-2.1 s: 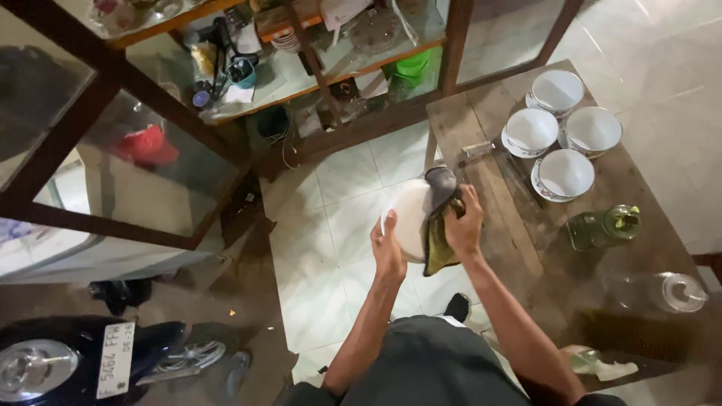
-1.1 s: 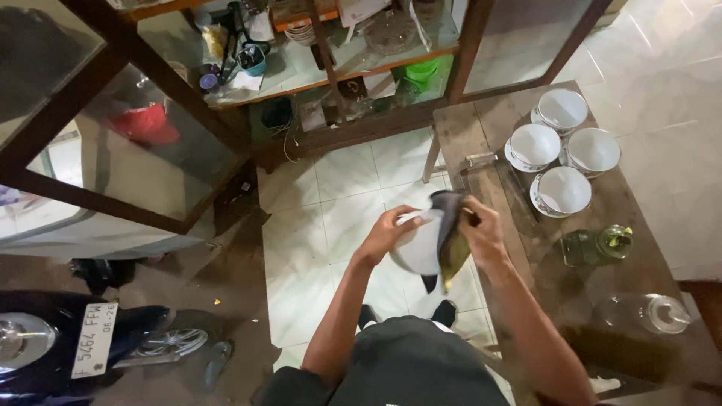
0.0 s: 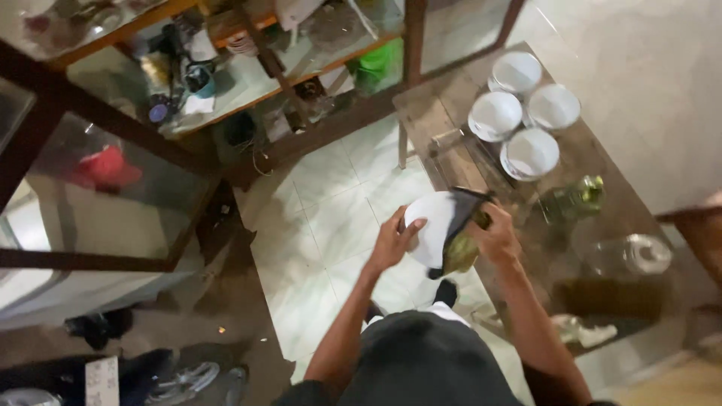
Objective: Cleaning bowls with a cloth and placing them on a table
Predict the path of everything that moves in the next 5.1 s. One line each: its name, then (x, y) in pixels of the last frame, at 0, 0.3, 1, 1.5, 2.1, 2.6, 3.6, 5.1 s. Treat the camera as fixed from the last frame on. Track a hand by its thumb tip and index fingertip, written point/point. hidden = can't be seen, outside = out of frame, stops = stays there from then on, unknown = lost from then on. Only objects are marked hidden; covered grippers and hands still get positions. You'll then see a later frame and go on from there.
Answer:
shallow white enamel dish: (432, 226) (447, 228) (466, 226) (459, 204) (420, 165) (433, 164) (482, 177) (430, 138)
yellow and grey cloth: (460, 231) (471, 234) (486, 228) (485, 216) (441, 180) (444, 188) (477, 207) (533, 220)
left hand: (422, 220)/(418, 211) (441, 220)/(428, 197) (463, 215)/(449, 188) (436, 204)/(426, 181) (405, 168)/(426, 170) (417, 179)/(435, 181) (456, 182)/(456, 166) (413, 143)/(403, 138)
right hand: (467, 215)/(468, 206) (473, 214)/(479, 203) (473, 210)/(477, 202) (478, 199)/(481, 191) (418, 180)/(420, 180) (416, 213)/(417, 190) (472, 219)/(475, 211) (544, 218)/(534, 222)

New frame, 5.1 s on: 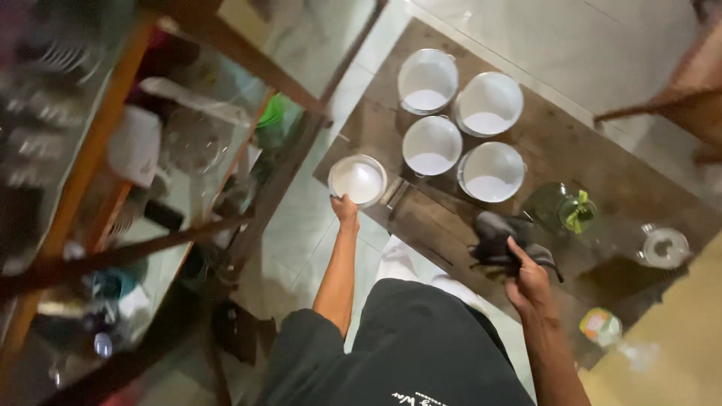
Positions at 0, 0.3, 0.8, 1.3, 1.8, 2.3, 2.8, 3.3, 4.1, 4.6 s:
yellow and grey cloth: (505, 246) (507, 242) (523, 262) (526, 273) (468, 248) (476, 293) (469, 258) (479, 271) (478, 259) (490, 290)
white bowl with red flowers: (431, 145) (431, 145) (431, 145) (439, 154) (469, 264) (506, 322) (499, 322) (513, 326) (517, 328) (515, 321)
left hand: (344, 192)/(332, 189) (341, 184)/(329, 185) (369, 177)/(354, 168) (415, 164)/(409, 168) (447, 254)/(439, 249) (443, 284)/(441, 254) (467, 290)/(437, 256) (464, 297)/(442, 265) (470, 297)/(451, 265) (448, 276)/(441, 255)
right hand: (514, 242)/(507, 243) (520, 242)/(519, 238) (550, 266)/(536, 251) (555, 282)/(537, 266) (483, 217)/(465, 235) (452, 303)/(428, 290) (450, 290)/(450, 285) (462, 278)/(446, 272) (475, 250)/(463, 251) (460, 308)/(450, 289)

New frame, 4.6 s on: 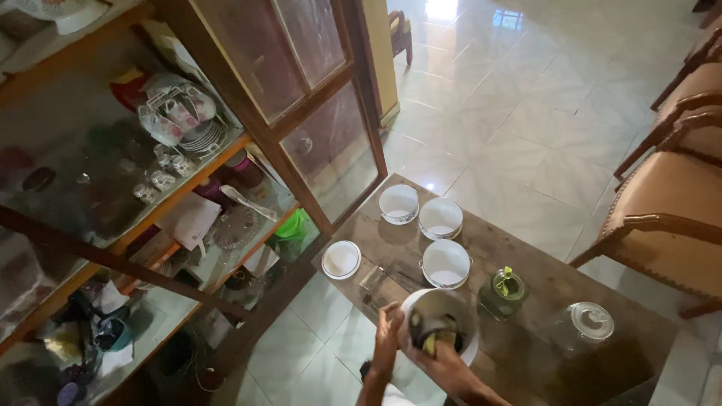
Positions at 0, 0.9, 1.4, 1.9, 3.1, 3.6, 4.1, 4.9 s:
yellow and grey cloth: (435, 333) (417, 319) (413, 302) (423, 308) (432, 289) (437, 286) (408, 285) (435, 273)
white bowl with red flowers: (438, 325) (414, 305) (414, 301) (412, 307) (418, 330) (411, 310) (395, 294) (412, 302)
left hand: (398, 314)/(398, 305) (395, 307)/(379, 282) (405, 315)/(380, 295) (395, 304)/(385, 280) (393, 304)/(391, 327) (394, 293)/(401, 323) (363, 289)/(391, 280) (379, 290)/(391, 303)
right hand: (408, 347)/(402, 332) (398, 330)/(405, 349) (392, 322)/(389, 328) (411, 341)/(432, 350) (420, 323)/(422, 306) (418, 290)/(420, 306) (399, 330)/(401, 310) (437, 278)/(436, 298)

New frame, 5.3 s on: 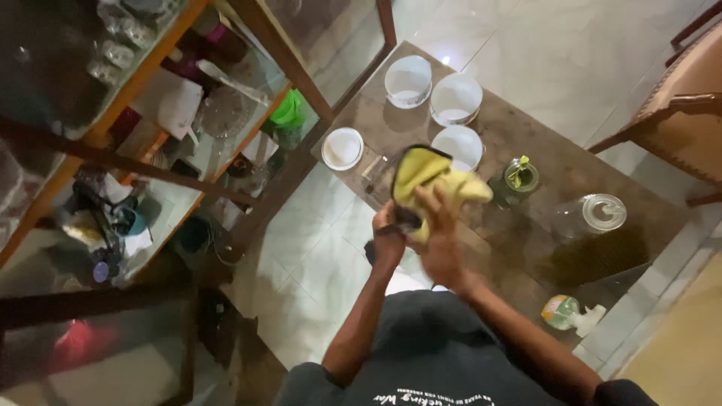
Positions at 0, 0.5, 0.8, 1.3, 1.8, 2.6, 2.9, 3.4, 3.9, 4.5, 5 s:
yellow and grey cloth: (429, 186) (429, 207) (453, 210) (442, 260) (455, 217) (439, 181) (422, 176) (449, 179) (479, 192) (502, 203) (493, 214)
white bowl with red flowers: (413, 209) (412, 205) (410, 224) (426, 204) (413, 219) (396, 174) (372, 131) (372, 117) (372, 111) stops
white patterned bowl with handles: (458, 148) (458, 148) (458, 148) (458, 148) (458, 148) (458, 148) (458, 148) (458, 148) (458, 148) (466, 172) (418, 169)
left hand: (395, 203)/(409, 218) (376, 194)/(385, 205) (391, 206)/(401, 210) (411, 232)/(418, 240) (436, 251)/(430, 252) (380, 196)/(367, 179) (353, 142)/(352, 135) (354, 123)/(358, 117) (361, 121)/(350, 109) (446, 175)/(439, 171) (399, 194)/(396, 192)
right hand: (403, 237)/(417, 196) (419, 261)/(419, 230) (395, 234)/(398, 197) (436, 229)/(443, 205) (435, 192)/(448, 202) (426, 181)/(435, 198) (423, 154)/(430, 168) (465, 171)/(465, 174) (495, 212)/(499, 205) (524, 222)/(534, 206) (513, 209)/(515, 199)

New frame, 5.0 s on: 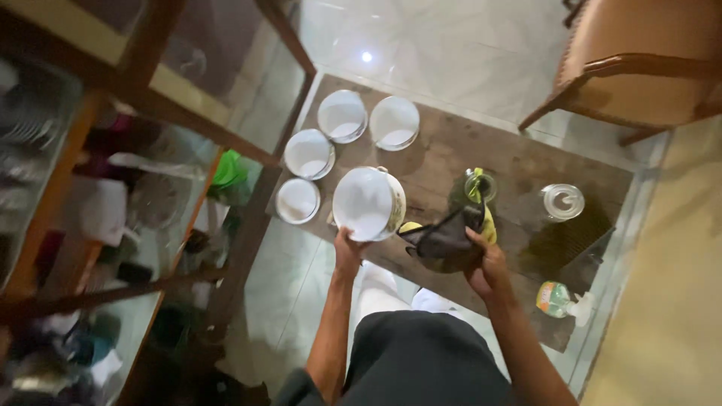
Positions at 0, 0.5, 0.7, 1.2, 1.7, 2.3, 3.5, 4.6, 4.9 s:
yellow and grey cloth: (449, 238) (431, 251) (431, 307) (389, 352) (433, 274) (398, 281) (407, 275) (380, 275) (391, 295)
white patterned bowl with handles: (368, 203) (386, 275) (374, 283) (353, 318) (331, 306) (383, 305) (389, 287) (367, 295) (381, 308)
left hand: (359, 228)/(356, 224) (362, 283)/(368, 261) (349, 294)/(353, 275) (320, 323)/(321, 300) (310, 303)/(301, 292) (365, 280)/(354, 260) (364, 268)/(356, 252) (354, 297)/(333, 271) (356, 290)/(357, 267)
right hand: (465, 230)/(465, 217) (411, 256)/(415, 253) (416, 256)/(411, 255) (375, 296)/(371, 286) (449, 273)/(454, 243) (371, 300)/(368, 294) (396, 307)/(397, 302) (367, 285)/(366, 297) (389, 330)/(391, 315)

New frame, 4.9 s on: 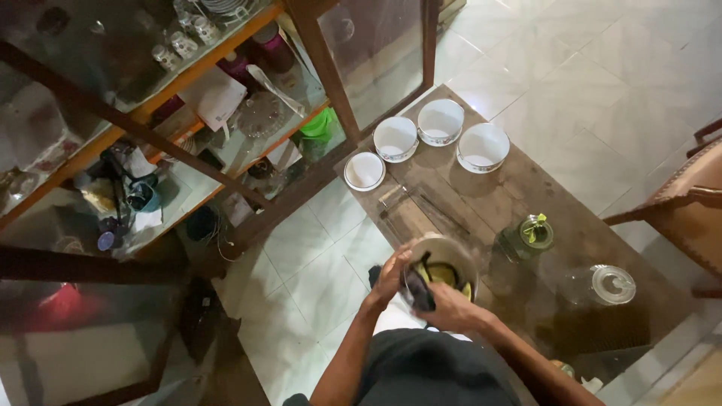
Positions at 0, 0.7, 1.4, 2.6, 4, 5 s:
yellow and grey cloth: (431, 282) (428, 275) (426, 271) (426, 288) (445, 249) (436, 263)
white patterned bowl with handles: (439, 271) (438, 268) (441, 273) (431, 274) (431, 271) (425, 264)
left hand: (414, 253)/(419, 239) (410, 251)/(410, 239) (405, 259)/(413, 247) (403, 249)/(407, 245) (408, 254)/(411, 234) (402, 251)/(400, 232)
right hand: (414, 310)/(421, 300) (410, 296)/(410, 290) (409, 269)/(401, 277) (401, 320)/(413, 300) (430, 284)/(422, 264) (423, 288)/(431, 278)

